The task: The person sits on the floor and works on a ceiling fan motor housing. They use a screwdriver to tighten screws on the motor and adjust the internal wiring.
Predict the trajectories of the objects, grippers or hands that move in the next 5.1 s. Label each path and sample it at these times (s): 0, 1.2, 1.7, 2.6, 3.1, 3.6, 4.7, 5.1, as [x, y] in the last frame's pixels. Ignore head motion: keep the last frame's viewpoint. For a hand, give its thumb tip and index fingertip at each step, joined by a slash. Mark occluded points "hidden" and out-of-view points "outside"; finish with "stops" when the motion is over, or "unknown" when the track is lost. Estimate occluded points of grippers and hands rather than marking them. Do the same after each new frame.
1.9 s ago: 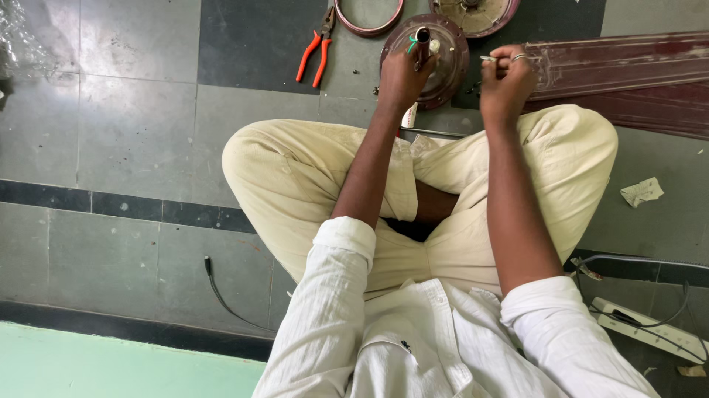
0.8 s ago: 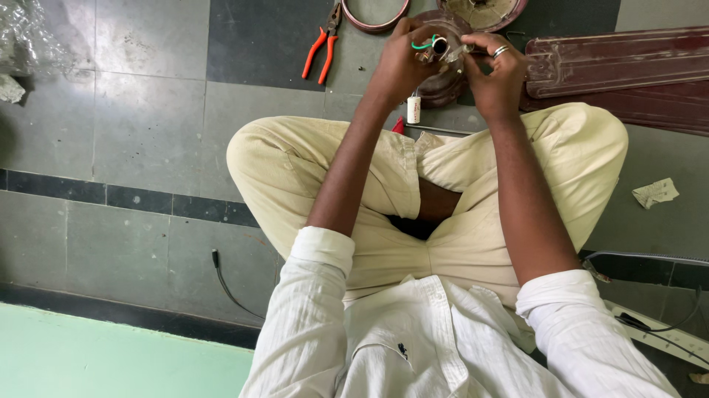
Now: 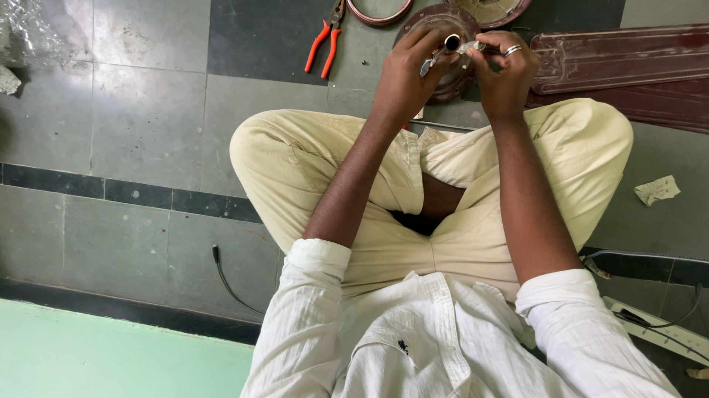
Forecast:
clear tester screwdriver: [472, 48] [462, 55] [455, 48] [455, 50] [456, 53] [455, 56] [470, 61] [466, 64]
left hand: [448, 59]/[451, 29] [450, 59]/[451, 33] [432, 50]/[439, 26] [441, 48]/[439, 29] [446, 51]/[442, 25] [417, 64]/[401, 6] [427, 59]/[392, 57] [428, 61]/[395, 64]
right hand: [467, 49]/[479, 38] [458, 55]/[460, 45] [461, 55]/[458, 41] [457, 49]/[461, 34] [446, 53]/[464, 49] [450, 61]/[465, 48] [469, 62]/[483, 49] [468, 65]/[476, 56]

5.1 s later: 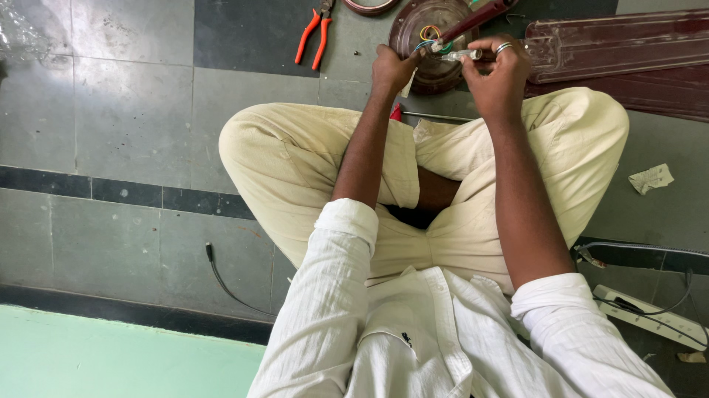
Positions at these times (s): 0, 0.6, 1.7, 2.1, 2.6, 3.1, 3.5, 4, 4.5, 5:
clear tester screwdriver: [463, 55] [456, 51] [450, 42] [440, 38] [446, 38] [449, 34] [447, 38] [443, 40] [444, 39] [433, 40]
right hand: [465, 57]/[473, 48] [463, 58]/[462, 48] [454, 47]/[453, 30] [435, 44]/[442, 29] [435, 44]/[452, 32] [449, 37]/[447, 19] [437, 41]/[448, 15] [441, 42]/[443, 27] [433, 42]/[448, 19] [432, 40]/[431, 20]

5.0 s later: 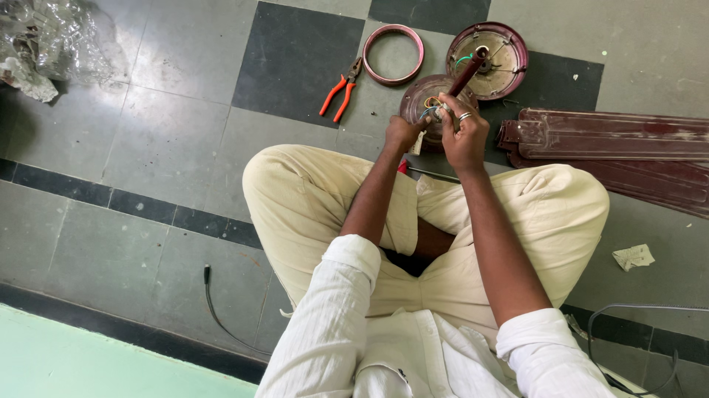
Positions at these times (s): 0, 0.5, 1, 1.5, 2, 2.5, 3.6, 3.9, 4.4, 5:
clear tester screwdriver: [443, 109] [453, 108] [446, 111] [449, 107] [453, 106] stops
right hand: [442, 109]/[443, 94] [445, 111]/[458, 95] [437, 113]/[450, 99] [450, 108]/[455, 93] [450, 107]/[460, 96] [447, 107]/[461, 99] [457, 103]/[468, 98] [456, 104]/[467, 97] stops

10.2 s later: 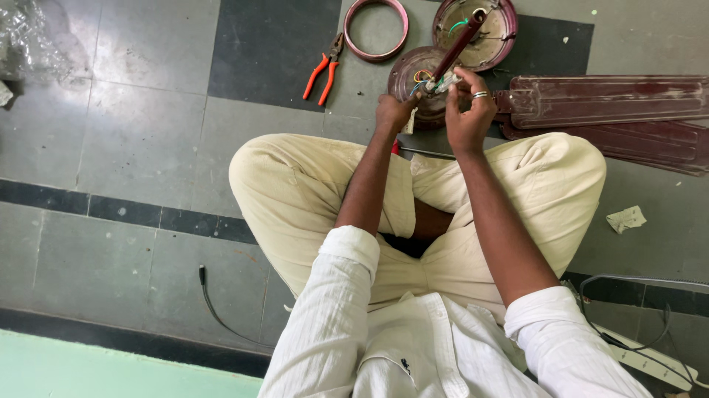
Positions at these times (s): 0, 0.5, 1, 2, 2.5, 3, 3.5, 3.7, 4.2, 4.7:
clear tester screwdriver: [448, 81] [489, 86] [485, 93] [450, 84] [465, 134] hidden hidden hidden [480, 93] [469, 96]
maroon ceiling fan motor with downrod: [428, 87] [455, 88] [456, 92] [425, 87] [426, 86] [428, 84] [431, 81] [431, 81] [433, 85] [434, 89]
left hand: [419, 95]/[386, 102] [448, 92]/[414, 97] [447, 99]/[413, 103] [416, 95]/[383, 105] [415, 96]/[383, 105] [418, 98]/[404, 111] [422, 98]/[395, 108] [423, 98]/[396, 108] [428, 105]/[411, 78] [408, 78]/[405, 74]
right hand: [450, 87]/[458, 69] [490, 88]/[505, 80] [485, 95]/[500, 87] [453, 88]/[462, 68] [493, 83]/[488, 78] [430, 100]/[442, 98] [426, 98]/[443, 96] [431, 95]/[443, 95] [460, 92]/[460, 89] [445, 91]/[446, 91]

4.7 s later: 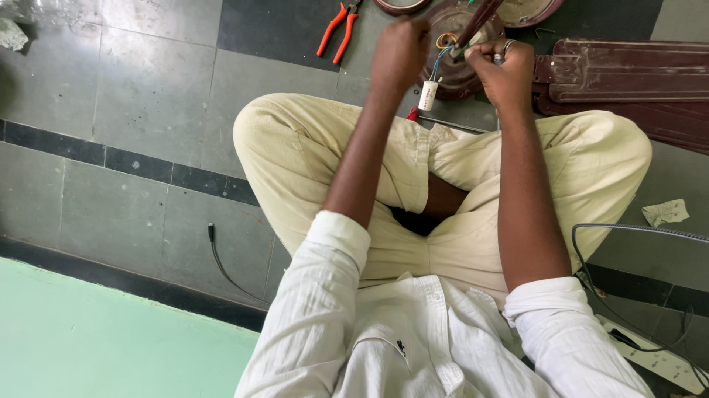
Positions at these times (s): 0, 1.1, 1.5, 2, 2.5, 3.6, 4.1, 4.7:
clear tester screwdriver: [496, 57] [532, 45] [533, 47] [518, 40] [511, 36] [500, 36] [494, 35] [492, 35]
left hand: [427, 35]/[425, 30] [361, 46]/[356, 40] [384, 18]/[388, 11] [478, 64]/[488, 24] [457, 33]/[454, 17] [448, 7]/[425, 21] [445, 10]/[435, 23] [457, 14]/[447, 20]
right hand: [468, 51]/[470, 51] [523, 38]/[534, 13] [533, 28]/[549, 14] [521, 28]/[542, 15] [508, 29]/[526, 19] [501, 28]/[510, 23] [494, 29]/[507, 17] [482, 32]/[496, 24]

